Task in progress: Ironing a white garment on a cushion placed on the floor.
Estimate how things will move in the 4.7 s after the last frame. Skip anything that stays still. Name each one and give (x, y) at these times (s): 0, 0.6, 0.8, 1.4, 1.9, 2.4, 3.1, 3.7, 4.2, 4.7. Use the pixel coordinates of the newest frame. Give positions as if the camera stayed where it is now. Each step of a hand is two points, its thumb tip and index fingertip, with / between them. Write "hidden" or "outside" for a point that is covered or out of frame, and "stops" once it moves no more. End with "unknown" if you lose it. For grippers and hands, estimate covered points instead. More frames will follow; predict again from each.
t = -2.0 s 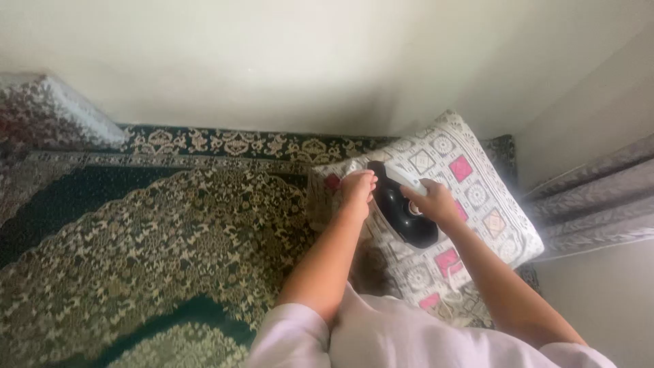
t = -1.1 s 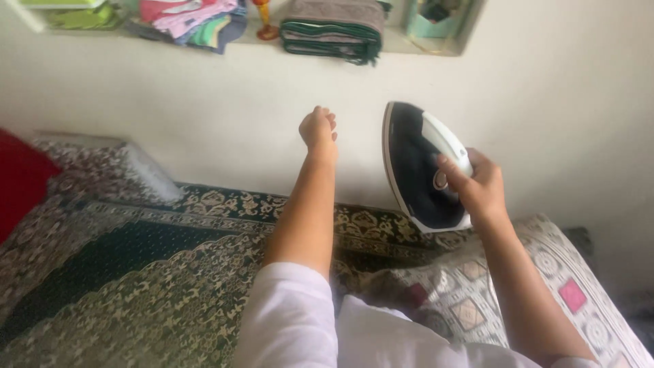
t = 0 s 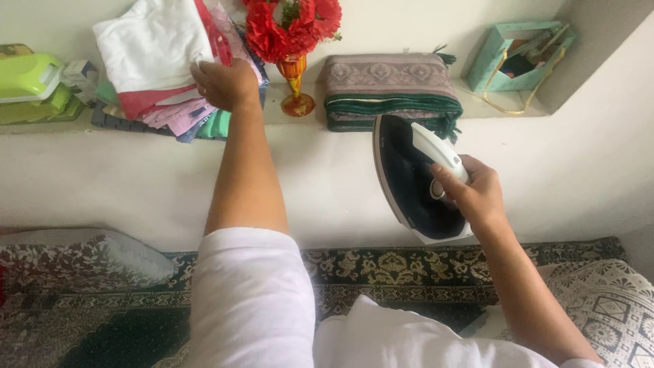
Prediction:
black and white electric iron: (419, 179) (533, 246) outside outside outside outside outside outside stops
small white leggings: (153, 46) (474, 115) outside outside outside outside outside outside outside outside
left hand: (230, 60)/(198, 59) (545, 46)/(528, 38) outside outside outside outside outside outside outside outside
right hand: (435, 168)/(438, 167) (529, 224)/(530, 221) outside outside outside outside outside outside outside outside

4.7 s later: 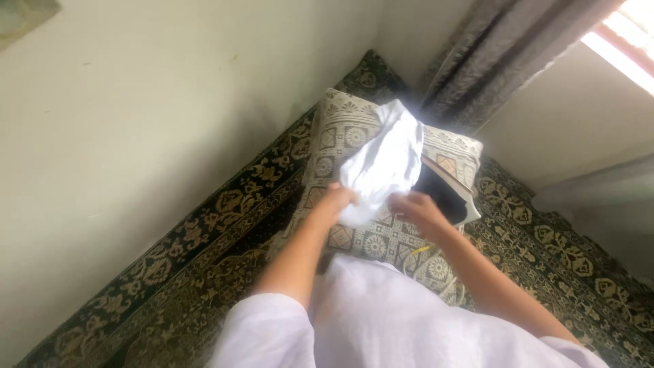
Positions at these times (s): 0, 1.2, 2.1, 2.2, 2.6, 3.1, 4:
black and white electric iron: (445, 194) (442, 178) (426, 219) (415, 220) (441, 229) stops
small white leggings: (383, 164) (341, 176) (351, 172) (355, 172) (348, 175) (375, 144) (355, 92)
left hand: (351, 193)/(352, 189) (328, 202)/(326, 200) (358, 193)/(351, 187) (364, 195)/(362, 186) (382, 222)/(389, 217) (371, 149)/(371, 145) (326, 102)/(325, 87)
right hand: (391, 201)/(385, 202) (453, 161)/(454, 169) (399, 229)/(411, 216) (390, 236)/(400, 214) (413, 184)/(401, 175) (397, 186)/(391, 152) (477, 135)/(473, 120)

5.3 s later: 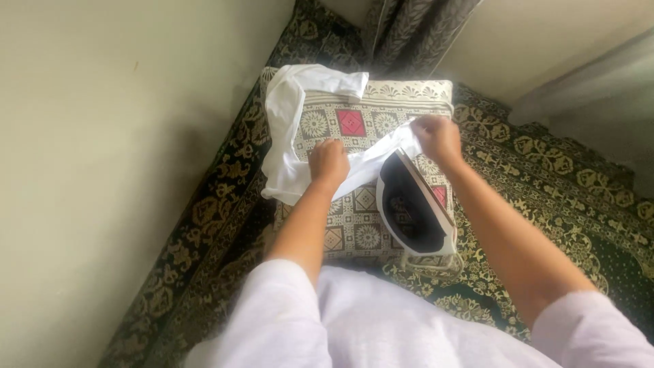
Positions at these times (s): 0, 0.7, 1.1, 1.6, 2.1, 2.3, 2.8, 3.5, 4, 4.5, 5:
black and white electric iron: (414, 204) (414, 204) (414, 204) (414, 204) (414, 204) (414, 204) (414, 204) (414, 204) (414, 204) (433, 206) (437, 164)
small white leggings: (296, 164) (306, 160) (305, 157) (309, 154) (318, 159) (320, 158) (321, 155) (322, 156) (316, 163) (313, 167) (305, 169)
left hand: (343, 156)/(341, 157) (343, 136)/(342, 132) (343, 133)/(343, 135) (347, 136)/(345, 133) (365, 157)/(366, 155) (369, 163)/(369, 155) (371, 148)/(368, 144) (381, 154)/(379, 148) (360, 176)/(362, 174) (349, 186)/(350, 186) (348, 187)/(349, 188)
right hand: (414, 131)/(412, 129) (432, 108)/(437, 110) (424, 130)/(428, 130) (446, 123)/(448, 122) (447, 121)/(450, 119) (445, 121)/(446, 119) (444, 120)/(450, 118) (456, 125)/(461, 112) (402, 222)/(400, 198) (402, 223)/(395, 194) (440, 167)/(442, 137)

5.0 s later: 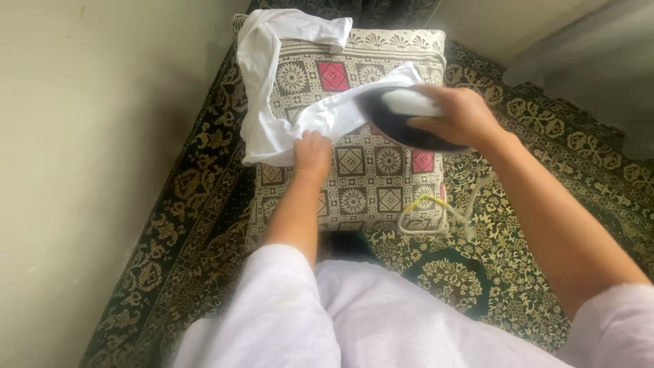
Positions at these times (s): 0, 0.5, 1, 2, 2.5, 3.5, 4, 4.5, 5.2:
black and white electric iron: (417, 118) (389, 100) (414, 90) (407, 87) (396, 63) (384, 91) (425, 80) (408, 136) (398, 138)
small white leggings: (276, 130) (281, 125) (283, 121) (287, 120) (286, 125) (277, 127) (279, 130) (283, 128) (288, 121)
left hand: (324, 147)/(325, 148) (324, 149)/(327, 139) (324, 164)/(318, 123) (346, 146)/(349, 140) (345, 130)/(346, 129) (320, 155)/(302, 141) (324, 159)/(294, 138) (343, 122)/(342, 117) (318, 151)/(318, 140)
right hand: (420, 120)/(422, 86) (376, 113)/(360, 92) (401, 101)/(386, 79) (397, 97)/(379, 75) (388, 71)/(372, 46) (375, 116)/(352, 99) (415, 96)/(397, 72) (401, 153)/(389, 133) (462, 70)/(476, 67)

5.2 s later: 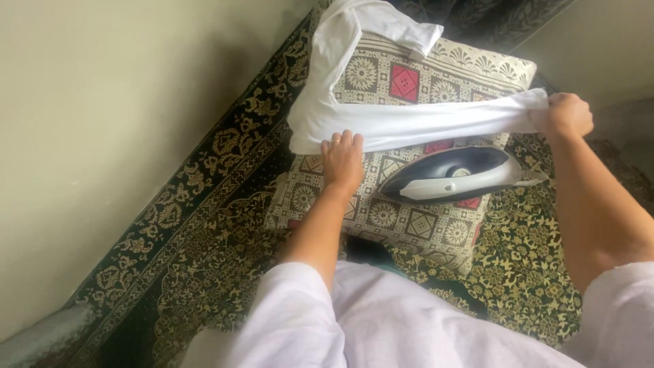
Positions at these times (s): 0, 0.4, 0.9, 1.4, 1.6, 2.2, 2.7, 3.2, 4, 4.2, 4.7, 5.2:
black and white electric iron: (450, 176) (450, 176) (450, 176) (452, 133) (435, 110) (414, 107) (417, 118) (463, 149) (472, 163) (472, 164) (455, 125) (479, 127)
small white leggings: (332, 118) (329, 118) (316, 117) (319, 116) (319, 117) (309, 118) (312, 123) (311, 120) (333, 116) (330, 117) (325, 114) (331, 114)
left hand: (353, 157)/(357, 146) (354, 159)/(358, 153) (364, 154)/(368, 150) (367, 146)/(368, 146) (368, 154)/(369, 152) (382, 166)/(387, 158) (379, 190)/(384, 172) (380, 172)/(381, 164) (399, 98)/(398, 91) (399, 124)/(399, 115) (373, 157)/(375, 155) (397, 149)/(399, 145)
right hand: (527, 114)/(544, 115) (455, 116)/(457, 111) (424, 140)/(429, 134) (445, 142)/(459, 127) (416, 127)/(439, 109) (397, 127)/(412, 100) (394, 139)/(404, 114) (443, 164)/(470, 149) (445, 175)/(473, 170) (454, 177)/(481, 173) (426, 133)/(461, 127) (453, 137)/(488, 129)

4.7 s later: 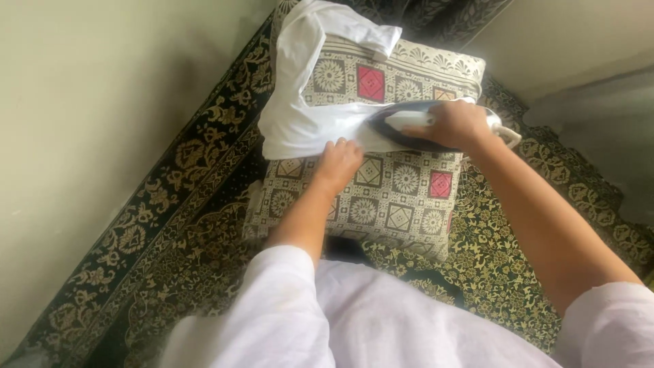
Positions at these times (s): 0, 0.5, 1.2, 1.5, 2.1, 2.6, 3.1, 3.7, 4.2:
black and white electric iron: (429, 125) (449, 126) (436, 169) (422, 184) (411, 195) (411, 195) (402, 202) (404, 130) (387, 144)
small white leggings: (301, 120) (307, 119) (307, 123) (306, 126) (286, 128) (333, 129) (323, 141) (302, 140) (309, 135)
left hand: (352, 160)/(354, 158) (374, 151)/(376, 147) (343, 167)/(343, 169) (327, 155)/(334, 165) (291, 144)/(286, 141) (340, 172)/(336, 171) (292, 186)/(281, 182) (285, 181)/(281, 177) (281, 190)/(273, 187)
right hand: (404, 133)/(434, 127) (429, 136)/(458, 127) (418, 194)/(434, 179) (405, 205)/(420, 189) (409, 144)/(406, 137) (516, 142)/(519, 145) (387, 224)/(395, 200) (379, 144)/(393, 121) (359, 171)/(368, 143)

